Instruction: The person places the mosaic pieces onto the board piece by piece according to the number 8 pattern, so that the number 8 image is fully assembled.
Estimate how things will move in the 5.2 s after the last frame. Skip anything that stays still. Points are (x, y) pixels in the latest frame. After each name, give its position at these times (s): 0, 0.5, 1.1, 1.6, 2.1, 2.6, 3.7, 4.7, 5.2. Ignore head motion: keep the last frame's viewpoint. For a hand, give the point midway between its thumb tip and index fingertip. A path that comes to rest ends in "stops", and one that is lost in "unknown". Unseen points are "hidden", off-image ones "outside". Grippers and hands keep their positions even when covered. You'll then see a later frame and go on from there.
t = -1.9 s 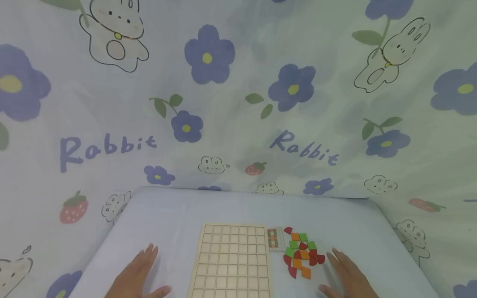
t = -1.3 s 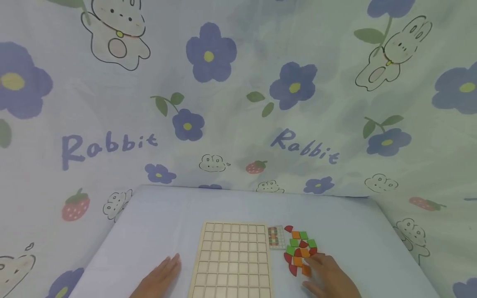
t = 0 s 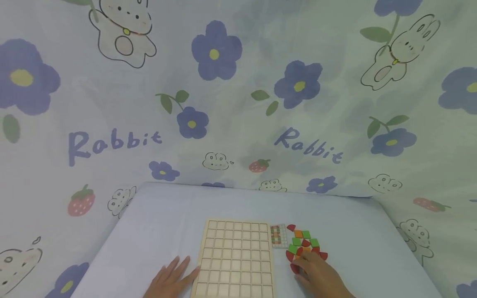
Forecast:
red quarter-circle mosaic piece: (294, 269) (294, 269) (294, 269) (294, 269) (294, 269) (294, 269) (290, 263) stops
right hand: (288, 277) (288, 277) (287, 279) (288, 276) (284, 273) (284, 273) (281, 269) (284, 263) (284, 264)

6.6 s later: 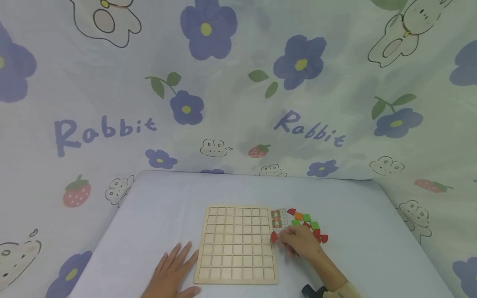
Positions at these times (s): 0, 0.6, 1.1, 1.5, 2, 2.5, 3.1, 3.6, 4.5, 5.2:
red quarter-circle mosaic piece: (274, 237) (255, 226) (243, 220) (235, 214) (230, 210) stops
right hand: (272, 240) (252, 230) (239, 223) (231, 217) (226, 214) (225, 214) (225, 216) (225, 216) (225, 214) (224, 210)

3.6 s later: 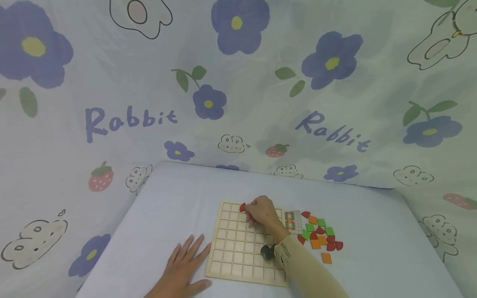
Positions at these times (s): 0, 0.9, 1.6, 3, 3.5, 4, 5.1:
right hand: (239, 213) (239, 212) (238, 207) (260, 221) (278, 235) (291, 245) (312, 255)

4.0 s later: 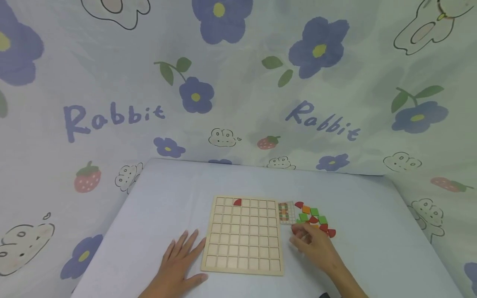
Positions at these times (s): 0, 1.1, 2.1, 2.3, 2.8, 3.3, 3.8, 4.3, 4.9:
orange square mosaic piece: hidden hidden (319, 245) (319, 245) (318, 244) (301, 231) (290, 224) (282, 217) (269, 218)
right hand: (284, 237) (306, 245) (314, 251) (315, 253) (313, 250) (295, 236) (285, 228) (275, 221) (265, 219)

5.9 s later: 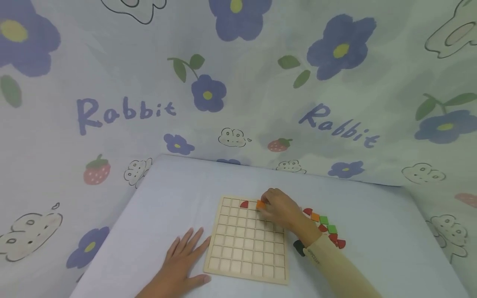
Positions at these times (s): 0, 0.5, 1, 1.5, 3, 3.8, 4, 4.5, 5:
orange square mosaic piece: (261, 205) (254, 204) (252, 205) (251, 203) hidden (252, 204) stops
right hand: (253, 208) (247, 208) (245, 208) (242, 205) (242, 210) (248, 211) (250, 211) (261, 218) (271, 228)

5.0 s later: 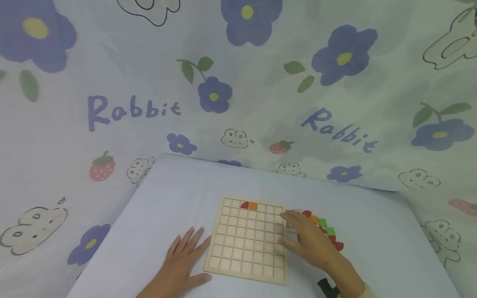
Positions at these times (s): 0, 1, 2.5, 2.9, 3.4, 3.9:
right hand: (271, 229) (293, 239) (333, 248) stops

